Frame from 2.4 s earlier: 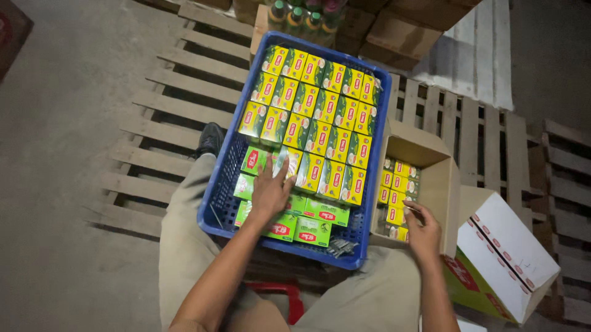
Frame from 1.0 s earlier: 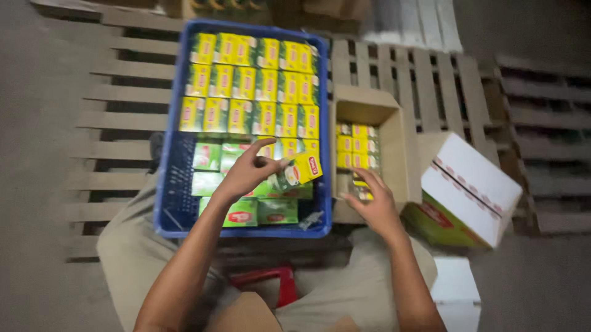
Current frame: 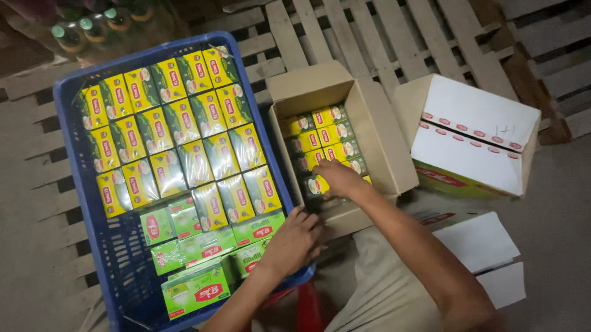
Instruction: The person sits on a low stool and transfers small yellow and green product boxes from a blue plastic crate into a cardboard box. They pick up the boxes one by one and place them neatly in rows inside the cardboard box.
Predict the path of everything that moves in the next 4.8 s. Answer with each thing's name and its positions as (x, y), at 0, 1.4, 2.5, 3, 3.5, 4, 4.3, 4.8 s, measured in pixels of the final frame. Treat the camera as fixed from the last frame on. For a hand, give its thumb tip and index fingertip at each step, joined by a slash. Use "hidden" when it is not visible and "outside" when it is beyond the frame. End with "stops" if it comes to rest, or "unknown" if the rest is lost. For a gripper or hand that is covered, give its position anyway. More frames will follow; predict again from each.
yellow and green tea box: (210, 207) (210, 207) (210, 207) (206, 208) (194, 209) (194, 225) (171, 233) (177, 225)
left hand: (324, 250)/(318, 235) (329, 245)/(322, 239) (302, 247)/(308, 236) (217, 209)/(186, 201) (202, 214)/(176, 209) (164, 222)/(169, 219) (179, 253)/(159, 230) (180, 250)/(156, 226)
right hand: (327, 198)/(316, 175) (321, 186)/(318, 177) (325, 180)/(322, 165) (339, 188)/(338, 177) (340, 184)/(339, 179) (337, 186)/(335, 181) stops

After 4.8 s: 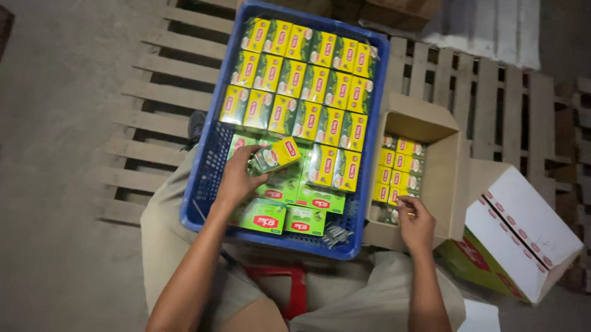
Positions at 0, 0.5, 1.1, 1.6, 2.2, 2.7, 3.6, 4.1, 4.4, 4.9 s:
yellow and green tea box: (277, 155) (373, 182) (419, 196) (373, 206) (364, 210) (368, 214) (377, 211) stops
yellow and green tea box: (322, 165) (322, 165) (322, 165) (322, 165) (322, 165) (322, 165) (322, 165) (318, 159) (311, 159) (299, 152)
left hand: (266, 175)/(260, 146) (349, 198)/(360, 160) (396, 204)/(408, 175) (381, 235)/(382, 223) (379, 234)/(383, 225) (378, 233)/(380, 226) (339, 196)/(345, 169) (328, 192)/(317, 157) (316, 184)/(309, 156) (296, 162)/(272, 149)
right hand: (401, 203)/(400, 198) (423, 200)/(432, 177) (417, 213)/(422, 182) (382, 219)/(374, 198) (371, 220)/(369, 193) (381, 214)/(377, 210) (391, 203)/(388, 189) (397, 197)/(395, 186) (391, 210)/(389, 197) (387, 202)/(387, 191)

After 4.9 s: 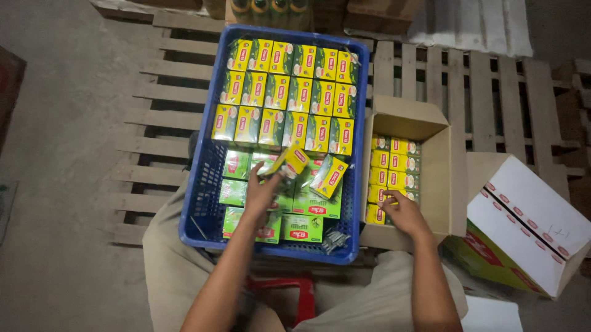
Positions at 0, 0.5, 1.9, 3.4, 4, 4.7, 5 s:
yellow and green tea box: (289, 163) (334, 168) (416, 142) stops
left hand: (286, 173)/(263, 163) (317, 163)/(309, 159) (378, 248)/(389, 223) (370, 231)/(378, 220) (336, 191)/(318, 174) (320, 197)/(315, 166) (323, 185)/(311, 170)
right hand: (383, 204)/(383, 193) (396, 198)/(398, 182) (423, 157)/(423, 133) (416, 171)/(414, 143) (412, 192)/(412, 175) (400, 196)/(397, 181) (394, 200)/(390, 185)

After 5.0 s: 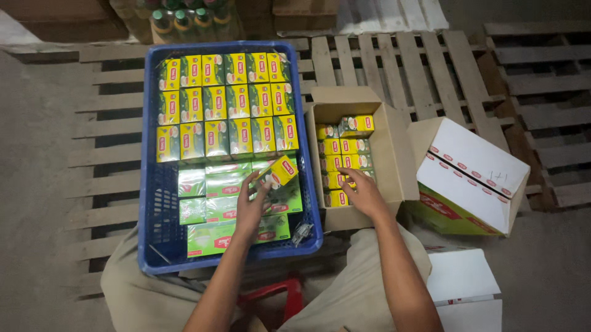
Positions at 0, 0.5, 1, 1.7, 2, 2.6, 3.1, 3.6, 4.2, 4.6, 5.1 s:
yellow and green tea box: (278, 173) (304, 180) (346, 178) (360, 141) (356, 140) (351, 143) (350, 143) (359, 141) stops
left hand: (270, 183)/(258, 171) (290, 179)/(280, 169) (338, 176)/(327, 163) (336, 230)/(339, 214) (340, 227)/(347, 205) (336, 229)/(346, 205) (337, 226)/(344, 205) (330, 228)/(336, 212) (180, 172)/(167, 160) (171, 164)/(160, 135) (176, 163)/(165, 138)
right hand: (343, 182)/(338, 169) (319, 210)/(329, 163) (343, 195)/(346, 163) (370, 156)/(362, 132) (376, 155)/(358, 130) (360, 153)/(355, 131) (358, 152)/(356, 130) (341, 171)/(331, 155) (329, 183)/(327, 177) (326, 193)/(329, 181) (322, 192)/(326, 181)

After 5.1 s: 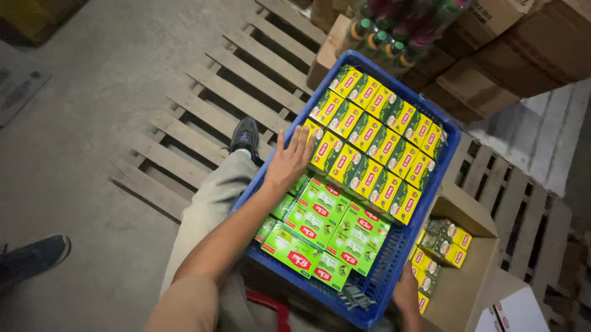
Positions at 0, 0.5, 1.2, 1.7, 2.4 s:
yellow and green tea box: (310, 136) (333, 174) (362, 220) (414, 271) (461, 271)
left hand: (303, 158)/(316, 135) (308, 193)/(329, 164) (356, 231)/(353, 183) (397, 281)/(409, 241) (404, 320)/(417, 304)
right hand: (388, 271)/(396, 262) (385, 268)/(394, 262) (392, 275)/(398, 264) (415, 291)/(435, 269) (457, 290)/(475, 268)

